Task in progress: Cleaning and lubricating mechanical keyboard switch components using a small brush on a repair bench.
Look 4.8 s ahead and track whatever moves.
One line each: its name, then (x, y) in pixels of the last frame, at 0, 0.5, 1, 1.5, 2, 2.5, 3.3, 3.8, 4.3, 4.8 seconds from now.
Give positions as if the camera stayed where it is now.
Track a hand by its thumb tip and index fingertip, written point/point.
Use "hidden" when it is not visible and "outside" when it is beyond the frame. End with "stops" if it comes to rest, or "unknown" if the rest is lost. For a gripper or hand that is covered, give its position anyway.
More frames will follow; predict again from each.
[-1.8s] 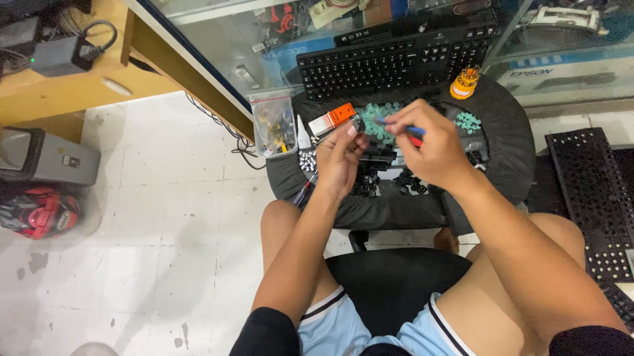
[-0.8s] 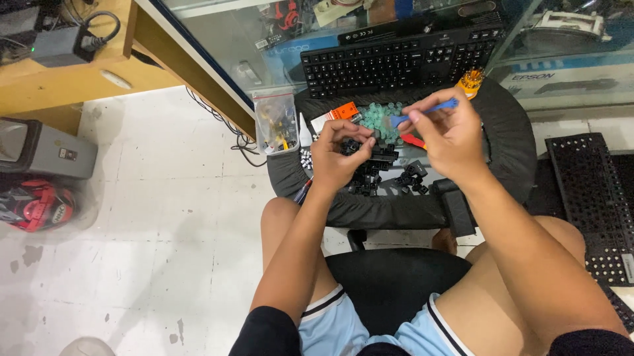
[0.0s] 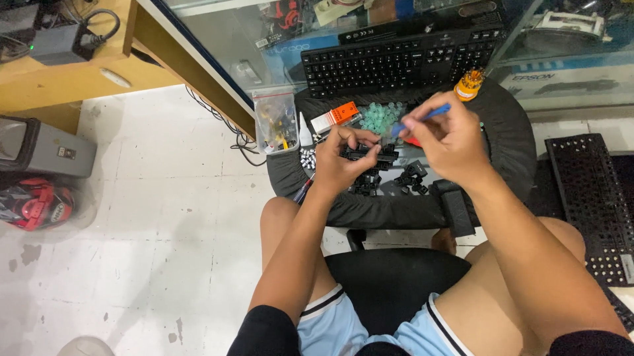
small blue brush: (417, 122) (411, 134) (423, 120) (420, 126) (425, 113) (424, 119) (425, 116) (469, 99) (485, 105) (476, 101)
small black keycap: (380, 142) (379, 142) (381, 139) (379, 137) (382, 140) (383, 144) (378, 140) (408, 153) (422, 174) hidden
left hand: (381, 145)/(355, 148) (380, 144)/(354, 148) (381, 140)/(355, 150) (380, 139)/(355, 148) (382, 142)/(355, 153) (383, 144)/(353, 155) (376, 141)/(345, 147) (405, 161)/(384, 157) (415, 181)/(419, 168) (373, 167)/(372, 163)
right hand: (408, 121)/(419, 120) (402, 135)/(412, 131) (414, 120)/(423, 121) (412, 126)/(420, 126) (419, 115)/(428, 106) (417, 119)/(426, 111) (421, 115)/(430, 111) (462, 95)/(477, 92) (478, 100)/(490, 100) (467, 97)/(479, 96)

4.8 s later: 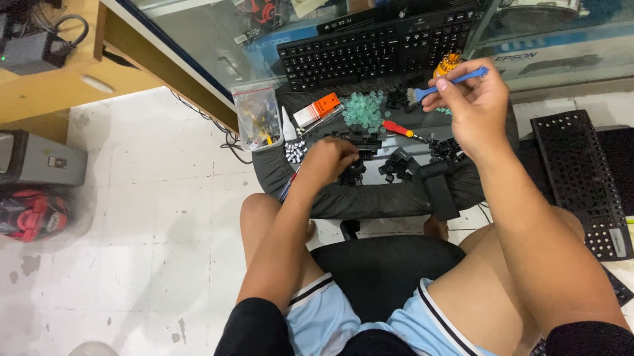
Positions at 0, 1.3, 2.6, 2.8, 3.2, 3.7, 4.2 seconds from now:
small blue brush: (448, 84) (415, 111) (402, 98) (389, 111) (398, 104) (391, 109) (391, 112)
small black keycap: hidden (360, 126) (358, 135) stops
left hand: (356, 157)/(355, 153) (361, 129)/(356, 120) (361, 139)/(331, 137) (359, 138)/(330, 138) stops
right hand: (439, 81)/(451, 79) (408, 108)/(417, 102) (392, 97)/(402, 92) (381, 110)/(390, 108) (388, 103)/(398, 99) (381, 107)/(392, 105) (380, 115)/(391, 109)

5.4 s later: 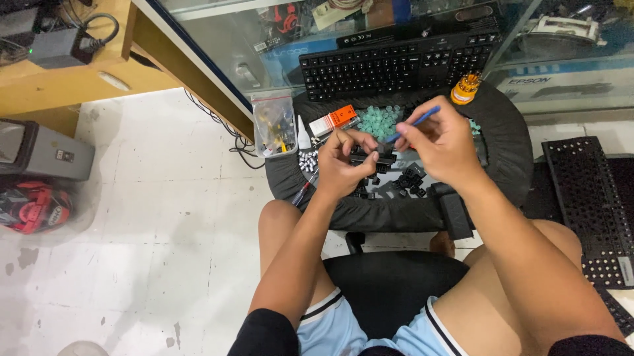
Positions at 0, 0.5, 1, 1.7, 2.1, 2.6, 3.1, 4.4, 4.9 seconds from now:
small blue brush: (411, 127) (411, 123) (401, 134) (395, 140) (404, 133) (416, 129) (406, 144) (481, 119) (473, 119)
small black keycap: (379, 150) (376, 147) (366, 139) (359, 145) (361, 141) (362, 139) (362, 141) (416, 187) hidden
left hand: (379, 151)/(348, 158) (377, 149)/(346, 155) (370, 138)/(344, 143) (358, 137)/(347, 137) (360, 143)/(349, 140) (359, 143)/(345, 139) (360, 144)/(347, 136) (408, 192)/(413, 183) (370, 202)/(374, 188)
right hand: (401, 127)/(409, 123) (406, 117)/(414, 113) (392, 134)/(401, 131) (387, 144)/(395, 139) (397, 135)/(408, 133) (408, 130)/(423, 129) (401, 146)/(413, 136) (477, 118)/(487, 112) (469, 117)/(478, 111)

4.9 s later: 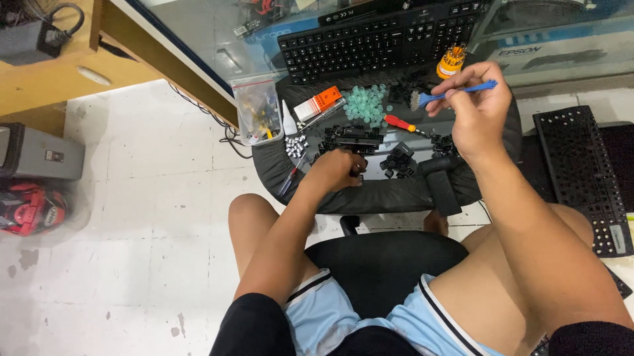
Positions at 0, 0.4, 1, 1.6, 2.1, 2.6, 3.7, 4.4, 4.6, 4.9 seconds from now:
small blue brush: (454, 93) (453, 94) (458, 92) (440, 99) (404, 112) (378, 118) (366, 106) (371, 107) (382, 92) (380, 97)
small black keycap: hidden hidden (372, 163) (379, 140) (367, 122) (353, 111) (340, 111) (340, 116) (346, 115) (351, 121)
left hand: (359, 184)/(362, 170) (361, 166)/(364, 154) (372, 173)/(373, 158) (379, 148)/(382, 135) (366, 126)/(361, 103) (353, 113)/(339, 105) (342, 111)/(321, 117) (343, 117)/(318, 126) (348, 119)/(321, 130) (350, 123)/(324, 133)
right hand: (449, 91)/(458, 84) (449, 92)/(458, 85) (453, 91)/(462, 82) (435, 100)/(441, 89) (399, 112)/(404, 107) (381, 119)/(383, 120) (361, 107)/(371, 112) (366, 105)/(377, 108) (378, 92)/(388, 91) (374, 94)/(382, 93)

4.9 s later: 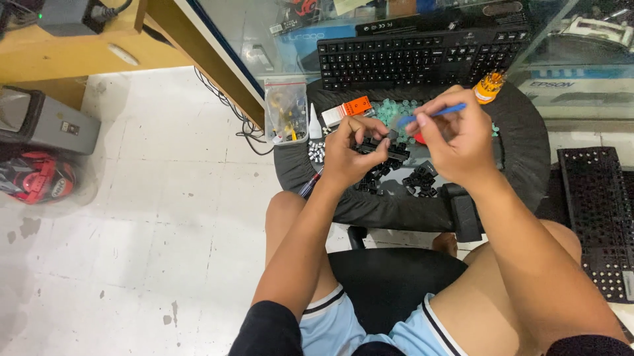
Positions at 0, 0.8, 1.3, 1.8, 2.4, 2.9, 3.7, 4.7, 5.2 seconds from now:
small blue brush: (428, 116) (430, 116) (427, 111) (420, 126) (427, 123) (446, 110) (444, 123) (494, 124) (515, 116)
small black keycap: (391, 135) (382, 134) (383, 131) (377, 126) (376, 125) (384, 129) (402, 142) (421, 185) hidden
left hand: (389, 136)/(362, 144) (384, 138)/(352, 137) (382, 133)/(351, 133) (376, 127)/(349, 131) (373, 127)/(351, 129) (382, 129)/(357, 131) (401, 146)/(371, 145) (415, 195)/(417, 183) (412, 177)/(411, 168)
right hand: (422, 112)/(431, 112) (425, 113)/(436, 107) (421, 108)/(428, 101) (413, 123)/(424, 120) (419, 117)/(433, 117) (440, 106)/(452, 107) (437, 120)/(447, 117) (484, 115)/(497, 117) (508, 108)/(524, 108)

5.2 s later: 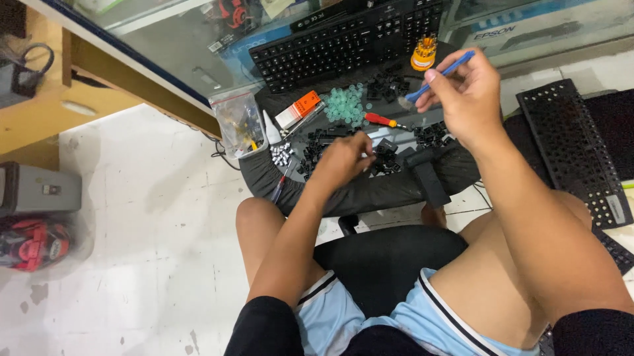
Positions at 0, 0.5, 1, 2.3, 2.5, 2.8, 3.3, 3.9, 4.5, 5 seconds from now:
small blue brush: (436, 79) (398, 87) (380, 109) (354, 117) (359, 103) (360, 105) (359, 105) (360, 107) (353, 114) (353, 108)
wide black keycap: hidden hidden (356, 145) (335, 138) stops
left hand: (370, 159)/(366, 151) (344, 186)/(346, 167) (353, 153)/(351, 138) (332, 139)/(312, 144) (334, 137)/(311, 145) (332, 139)/(307, 149) stops
right hand: (427, 73)/(441, 70) (388, 82)/(399, 82) (371, 110)/(377, 104) (346, 121)/(350, 113) (352, 106)/(358, 100) (351, 107)/(359, 101) (353, 105)/(360, 101) (351, 106)/(361, 101) (344, 116)/(350, 112) (346, 111)/(352, 106)

